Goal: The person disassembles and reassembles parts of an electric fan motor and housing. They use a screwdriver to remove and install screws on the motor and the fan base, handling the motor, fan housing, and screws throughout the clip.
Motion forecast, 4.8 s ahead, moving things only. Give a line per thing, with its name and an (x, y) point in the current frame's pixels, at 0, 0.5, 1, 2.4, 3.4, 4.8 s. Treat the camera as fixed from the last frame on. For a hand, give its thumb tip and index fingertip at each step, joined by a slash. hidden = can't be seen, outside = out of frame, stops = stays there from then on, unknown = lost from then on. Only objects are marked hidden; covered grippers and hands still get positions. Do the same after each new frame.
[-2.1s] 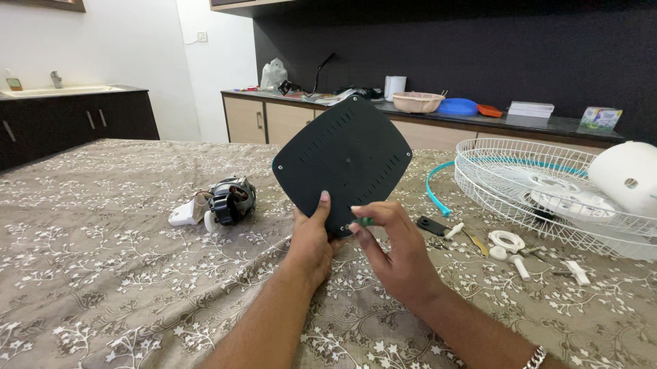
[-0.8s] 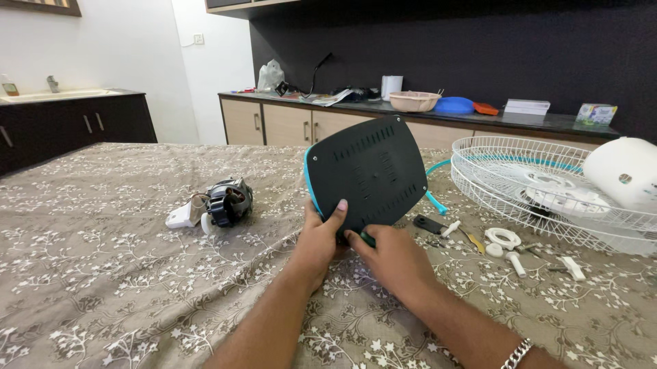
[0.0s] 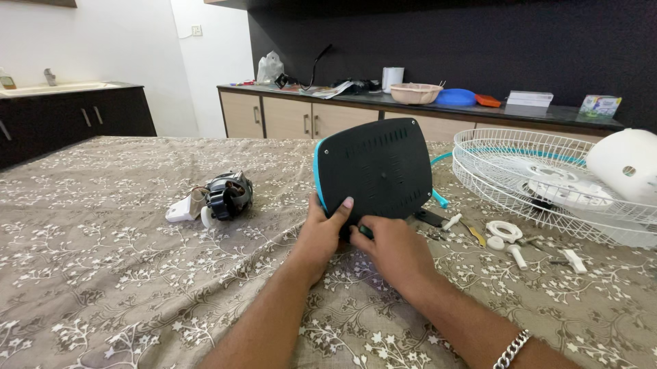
black and turquoise fan base: (375, 172) (375, 176) (347, 186) (319, 153) (283, 172) (306, 158)
green-handled screwdriver: (364, 231) (366, 230) (401, 231) (396, 204) (405, 198) (396, 203)
small silver screw: (429, 193) (428, 197) hidden (366, 206) (345, 200) (362, 209)
small silver screw: (414, 122) (416, 127) (405, 154) (382, 118) (327, 117) (370, 127)
left hand: (347, 200)/(333, 190) (348, 200)/(334, 190) (296, 186)/(286, 196) (343, 192)/(307, 187) (331, 188)/(315, 187) (352, 194)/(324, 190)
right hand: (350, 232)/(362, 235) (351, 243)/(361, 235) (388, 243)/(387, 239) (371, 185)/(370, 203) (392, 201)/(398, 194) (381, 208)/(387, 201)

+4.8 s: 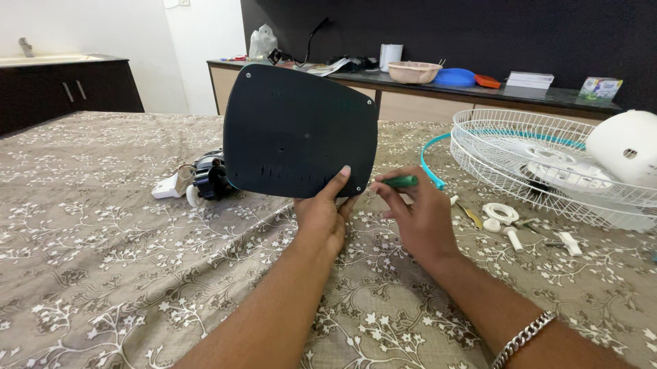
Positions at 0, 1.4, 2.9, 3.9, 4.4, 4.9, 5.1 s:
green-handled screwdriver: (394, 182) (385, 189) hidden hidden (385, 181) (383, 180) (378, 186)
right hand: (378, 187)/(385, 179) (364, 193)/(377, 187) (359, 192)/(356, 174) (367, 192)/(364, 174) (378, 188)/(380, 169) (377, 189)/(379, 170) (376, 196)/(375, 178)

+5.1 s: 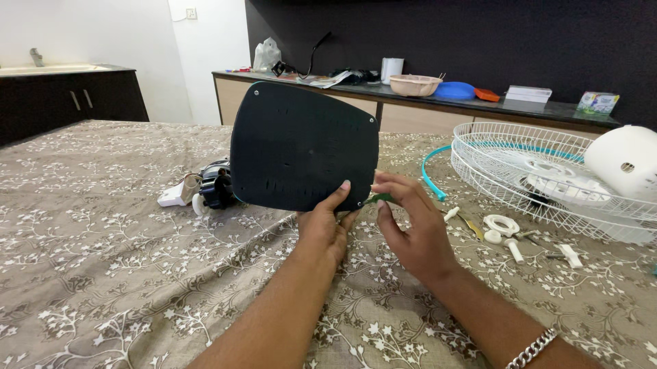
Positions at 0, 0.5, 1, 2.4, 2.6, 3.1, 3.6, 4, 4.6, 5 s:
black and turquoise fan base: (305, 149) (303, 149) (300, 149) (310, 147) (310, 148) (307, 148) (309, 148) (340, 137) (343, 133) (324, 134)
green-handled screwdriver: (381, 198) (380, 199) (380, 197) (385, 203) (384, 203) (383, 202) (409, 205) (399, 215) (402, 209) (418, 208)
small silver screw: (359, 203) (357, 204) (360, 198) (362, 207) (361, 207) (360, 206) (361, 206) (366, 206) (374, 208) hidden
small silver screw: (372, 120) (369, 120) (365, 112) (379, 126) (378, 125) (375, 124) (377, 122) (428, 127) (432, 129) (397, 121)
left hand: (348, 185)/(323, 180) (346, 186)/(320, 182) (344, 184)/(324, 179) (351, 189)/(320, 183) (350, 189)/(320, 184) (348, 189)/(318, 185) (350, 189)/(327, 181) (372, 192)/(356, 175) (374, 191)/(351, 170) (360, 188)/(326, 172)
right hand: (378, 207)/(378, 191) (376, 210)/(377, 196) (374, 210)/(375, 178) (370, 207)/(378, 196) (370, 210)/(377, 191) (375, 211)/(377, 196) (394, 201)/(391, 201) (379, 204)/(387, 218) (376, 213)/(385, 208) (396, 216)/(402, 207)

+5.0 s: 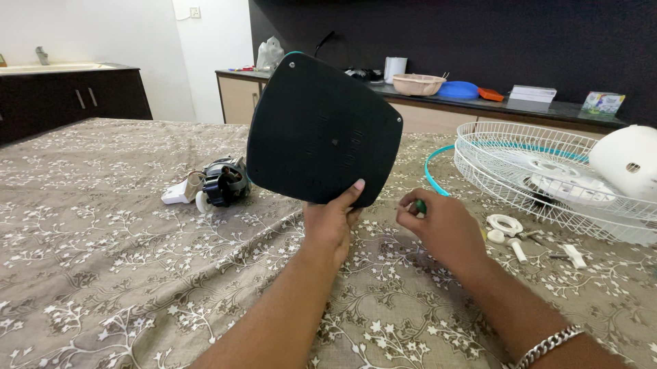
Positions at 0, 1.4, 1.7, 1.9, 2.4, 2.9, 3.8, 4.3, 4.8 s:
black and turquoise fan base: (325, 133) (334, 134) (324, 142) (324, 143) (362, 133) (366, 132) (343, 127) (361, 158) (359, 142)
green-handled screwdriver: (420, 207) (430, 197) (427, 197) (415, 203) (408, 207) (416, 222) (372, 219) (361, 244) (355, 232)
small silver screw: (398, 120) (411, 132) (395, 175) (391, 185) (380, 209) (367, 207) (348, 196) (333, 219) (338, 212)
left hand: (362, 187)/(328, 172) (330, 167)/(323, 166) (307, 160)/(289, 164) (311, 165)/(293, 164) (329, 172)/(309, 165) (359, 184)/(327, 172) (326, 173)/(312, 162) (326, 172)/(308, 172) (316, 166)/(312, 165)
right hand: (397, 215)/(403, 207) (411, 187)/(422, 173) (406, 186)/(420, 162) (391, 194)/(408, 168) (384, 195)/(384, 195) (394, 187)/(382, 198) (373, 208)/(356, 216) (354, 230)/(341, 237) (356, 223)/(345, 227)

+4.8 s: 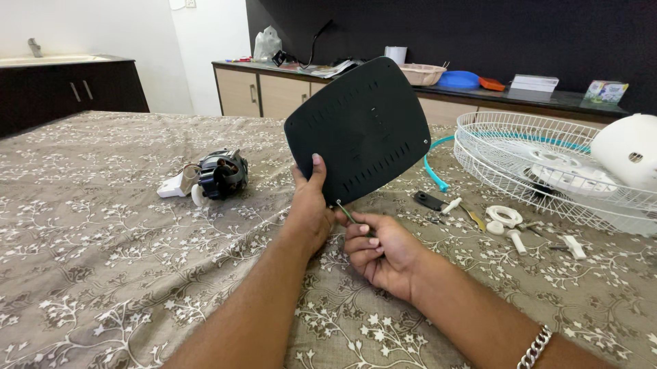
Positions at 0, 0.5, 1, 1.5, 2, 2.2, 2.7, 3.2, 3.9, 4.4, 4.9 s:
black and turquoise fan base: (359, 131) (362, 133) (365, 133) (381, 136) (384, 131) (383, 130) (385, 134) (387, 138) (382, 133) (377, 130) (377, 121)
green-handled screwdriver: (355, 222) (358, 224) (359, 226) (372, 241) (371, 237) (371, 235) (366, 234) (369, 213) (361, 213) (361, 212) (375, 203)
left hand: (315, 156)/(311, 155) (317, 155)/(312, 153) (322, 155)/(313, 149) (335, 157)/(326, 151) (338, 157)/(325, 147) (338, 156)/(326, 148) (340, 157)/(324, 146) (343, 159)/(331, 149) (340, 159)/(325, 148) (336, 157)/(311, 149) (333, 156)/(321, 147)
right hand: (356, 214)/(344, 218) (357, 216)/(345, 221) (355, 216)/(343, 220) (359, 213)/(346, 219) (352, 213)/(341, 224) (360, 211)/(348, 226) (355, 215)/(346, 221) (356, 219)/(354, 213) (359, 219)/(360, 212) (354, 216)/(358, 203) (354, 198)/(348, 218)

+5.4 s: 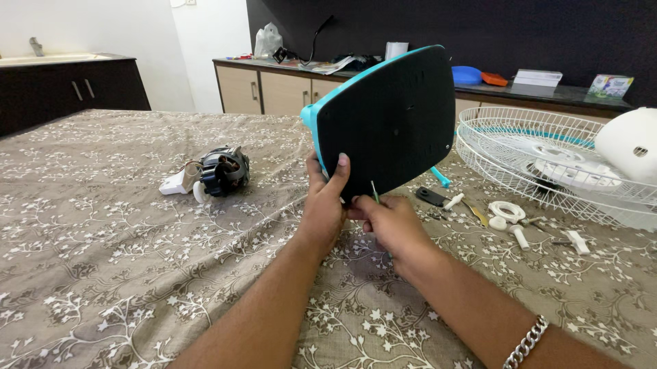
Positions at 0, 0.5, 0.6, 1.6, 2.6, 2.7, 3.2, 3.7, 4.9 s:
black and turquoise fan base: (384, 123) (361, 127) (350, 126) (348, 145) (359, 150) stops
green-handled screwdriver: (376, 198) (379, 213) (375, 188) (358, 203) (349, 213) (350, 213) (351, 214) (351, 213) (355, 200)
small silver screw: (340, 198) (339, 196) (335, 194) (313, 200) (321, 200) (322, 200) (323, 200) stops
left hand: (341, 157)/(326, 148) (318, 151)/(308, 149) (312, 152)/(300, 151) (311, 156)/(316, 161) (312, 154)/(323, 161) (313, 155)/(324, 162) (316, 154)/(324, 161) (316, 153)/(322, 162) (288, 152)/(329, 158)
right hand: (361, 202)/(356, 217) (370, 190)/(354, 180) (369, 184)/(362, 168) (350, 200)/(351, 194) (348, 213)/(345, 216) (348, 214)/(345, 214) (347, 217)/(347, 216) (349, 215)/(348, 214) (344, 207)/(356, 198)

